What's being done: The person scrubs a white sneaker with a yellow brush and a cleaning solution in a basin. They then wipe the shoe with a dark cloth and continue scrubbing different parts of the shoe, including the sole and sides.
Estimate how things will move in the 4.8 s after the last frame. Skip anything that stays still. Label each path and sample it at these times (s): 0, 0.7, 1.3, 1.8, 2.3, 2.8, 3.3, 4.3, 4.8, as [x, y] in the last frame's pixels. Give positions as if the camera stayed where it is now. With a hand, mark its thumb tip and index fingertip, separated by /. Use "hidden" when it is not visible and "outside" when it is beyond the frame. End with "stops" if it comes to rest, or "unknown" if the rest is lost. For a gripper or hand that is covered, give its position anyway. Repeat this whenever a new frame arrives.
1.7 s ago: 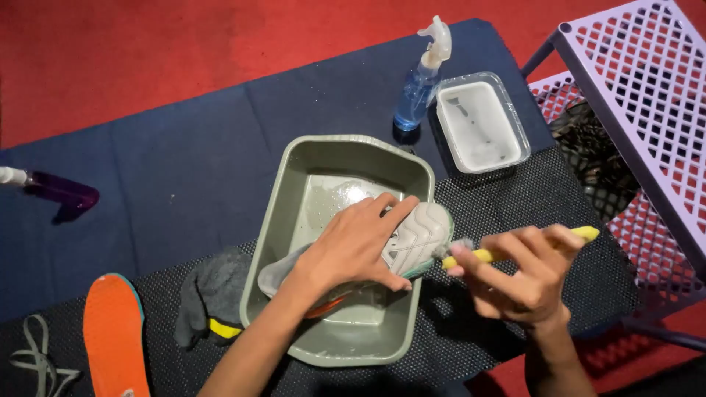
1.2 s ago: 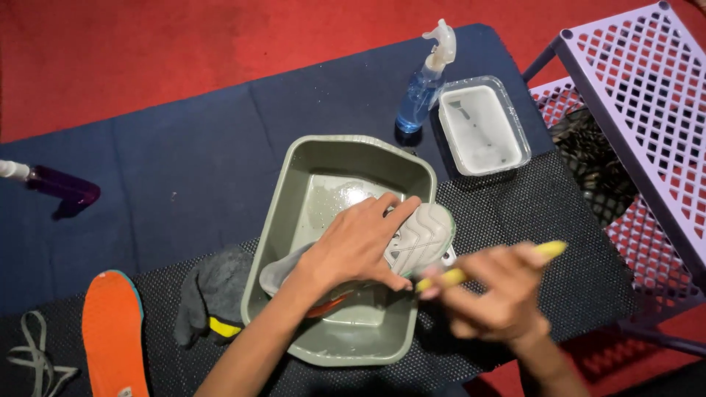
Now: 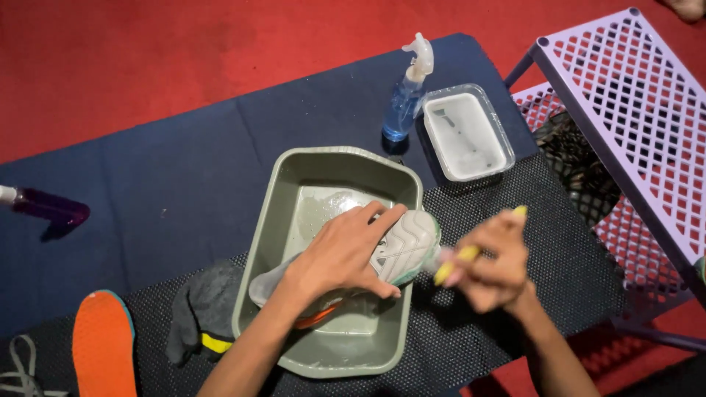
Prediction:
yellow brush: [478, 247] [483, 236] [473, 247] [486, 225] [487, 229] [475, 247] [483, 233] [484, 233] [474, 248]
right hand: [442, 271]/[449, 267] [448, 256]/[458, 252] [437, 275]/[437, 262] [454, 247]/[452, 235] [456, 252]/[458, 245] [439, 276]/[437, 263] [449, 255]/[452, 248] [451, 257]/[455, 247] [441, 278]/[436, 263]

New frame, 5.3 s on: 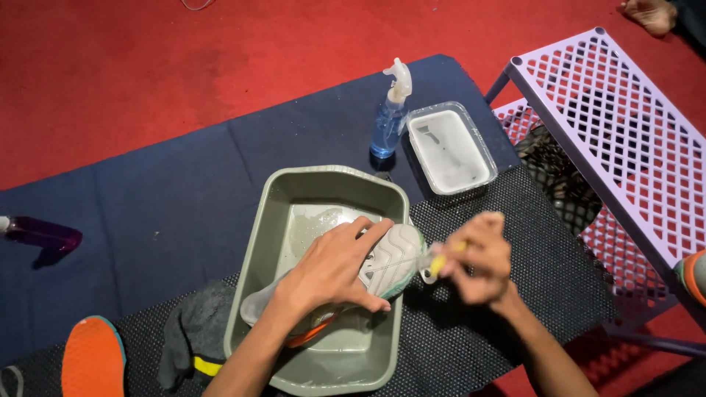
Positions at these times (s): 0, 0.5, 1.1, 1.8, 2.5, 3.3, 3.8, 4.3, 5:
yellow brush: [462, 245] [467, 233] [459, 261] [467, 286] [468, 281] [465, 281] [451, 297] [466, 292] [452, 307]
green plastic basin: [318, 279] [318, 279] [318, 279] [330, 257] stops
left hand: [387, 311]/[387, 222] [387, 312]/[388, 222] [382, 310]/[387, 222] [344, 314]/[405, 253] [347, 324]/[402, 252] [347, 326]/[401, 253] [347, 321]/[400, 250] stops
right hand: [437, 270]/[436, 258] [444, 254]/[437, 238] [426, 288]/[423, 275] [436, 317]/[434, 300] [436, 314]/[432, 295] [439, 307]/[441, 300] [420, 332]/[417, 311] [429, 316]/[427, 299] [409, 321]/[410, 311]

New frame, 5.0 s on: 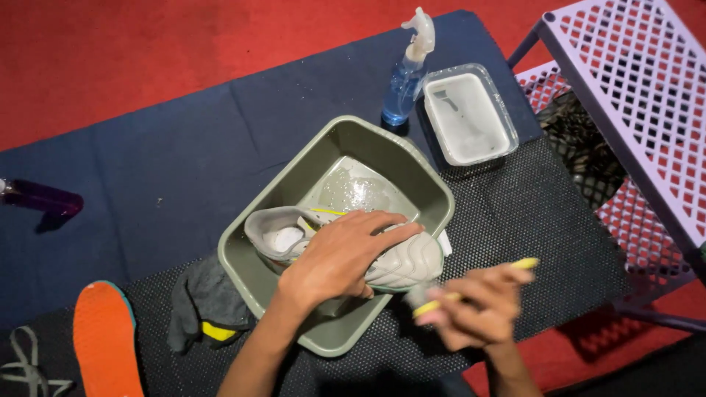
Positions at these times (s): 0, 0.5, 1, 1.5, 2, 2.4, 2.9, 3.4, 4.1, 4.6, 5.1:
yellow brush: [472, 290] [483, 285] [483, 283] [498, 269] [502, 272] [479, 284] [491, 273] [499, 262] [493, 258] [477, 277] [456, 292]
left hand: [361, 297]/[414, 226] [362, 297]/[414, 225] [359, 298]/[415, 226] [359, 296]/[417, 227] [361, 298]/[417, 227] [361, 300]/[417, 227] [363, 301]/[418, 228] [363, 305]/[413, 228] [358, 299]/[415, 225] [354, 299]/[422, 248] [341, 295]/[413, 246]
right hand: [425, 302]/[426, 293] [438, 297]/[439, 285] [439, 295]/[443, 281] [453, 284]/[462, 270] [460, 282]/[467, 271] [438, 301]/[446, 284] [446, 288]/[454, 276] [457, 281]/[468, 262] [456, 278]/[461, 264] [461, 300]/[454, 287] [427, 331]/[424, 303]

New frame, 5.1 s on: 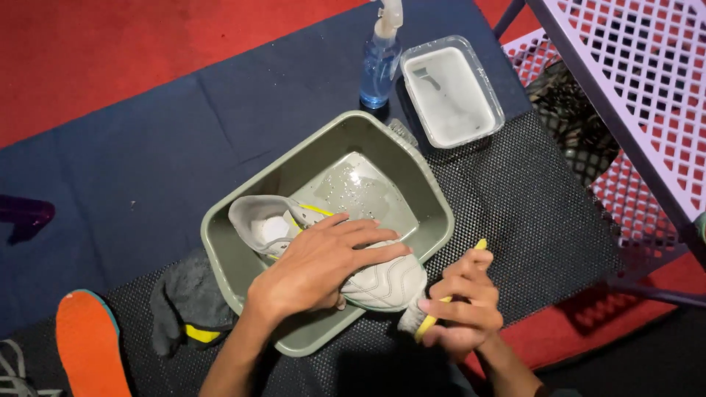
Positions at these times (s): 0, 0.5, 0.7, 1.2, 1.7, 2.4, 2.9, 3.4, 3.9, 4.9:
yellow brush: [449, 292] [462, 279] [455, 287] [471, 266] [476, 258] [475, 257] [473, 270] [464, 281] [470, 271] [486, 272]
left hand: [330, 300]/[401, 246] [329, 306]/[401, 244] [329, 298]/[400, 244] [334, 287]/[403, 245] [338, 298]/[408, 243] [343, 304]/[408, 240] [341, 296]/[407, 241] [343, 301]/[408, 241] [341, 298]/[409, 243] [341, 303]/[409, 244]
right hand: [421, 336]/[417, 305] [438, 309]/[435, 287] [423, 330]/[423, 299] [450, 293]/[445, 273] [453, 284]/[451, 263] [458, 279]/[451, 263] [441, 306]/[443, 283] [434, 314]/[434, 290] [453, 300]/[446, 282] [457, 289]/[458, 281]

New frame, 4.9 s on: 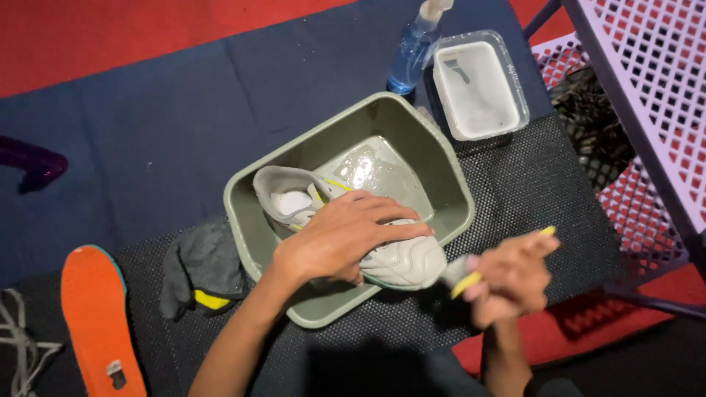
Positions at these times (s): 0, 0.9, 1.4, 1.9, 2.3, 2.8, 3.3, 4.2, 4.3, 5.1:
white sneaker: [350, 228] [399, 231] [394, 218] stops
yellow brush: [500, 262] [535, 248] [487, 286] [476, 284] [481, 257] [489, 270] [488, 291] [492, 277] [477, 293] [497, 269]
left hand: [348, 280]/[426, 227] [401, 273]/[445, 257] [403, 264]/[440, 241] stops
right hand: [469, 276]/[470, 268] [566, 260]/[533, 246] [466, 292]/[466, 298] [464, 292]/[475, 303] [468, 253]/[470, 271] [473, 264]/[484, 289] [469, 288]/[481, 316] [472, 274]/[488, 298] [460, 287]/[468, 321] [460, 267]/[477, 290]

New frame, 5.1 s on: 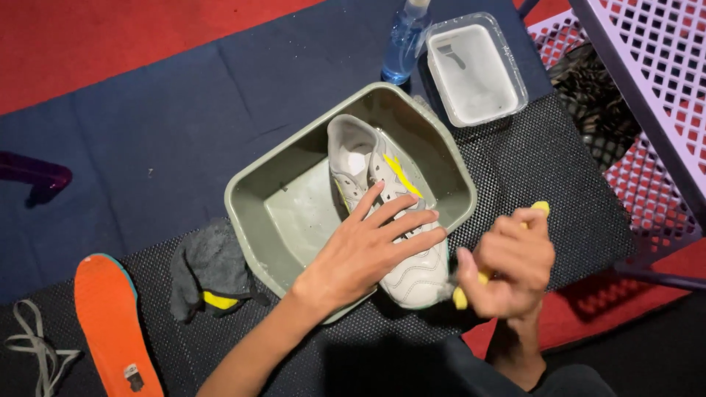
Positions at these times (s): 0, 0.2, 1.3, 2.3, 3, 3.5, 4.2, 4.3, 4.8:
yellow brush: [499, 255] [506, 250] [495, 263] [503, 264] [510, 263] [510, 266] [493, 255] [482, 278] [476, 275]
right hand: [461, 255]/[479, 277] [466, 242]/[486, 271] [459, 256]/[473, 276] [467, 253]/[483, 282] [474, 249]/[489, 281] [479, 249]/[489, 280] [479, 244]/[488, 269] [470, 274]/[483, 296] [461, 283]/[472, 294]

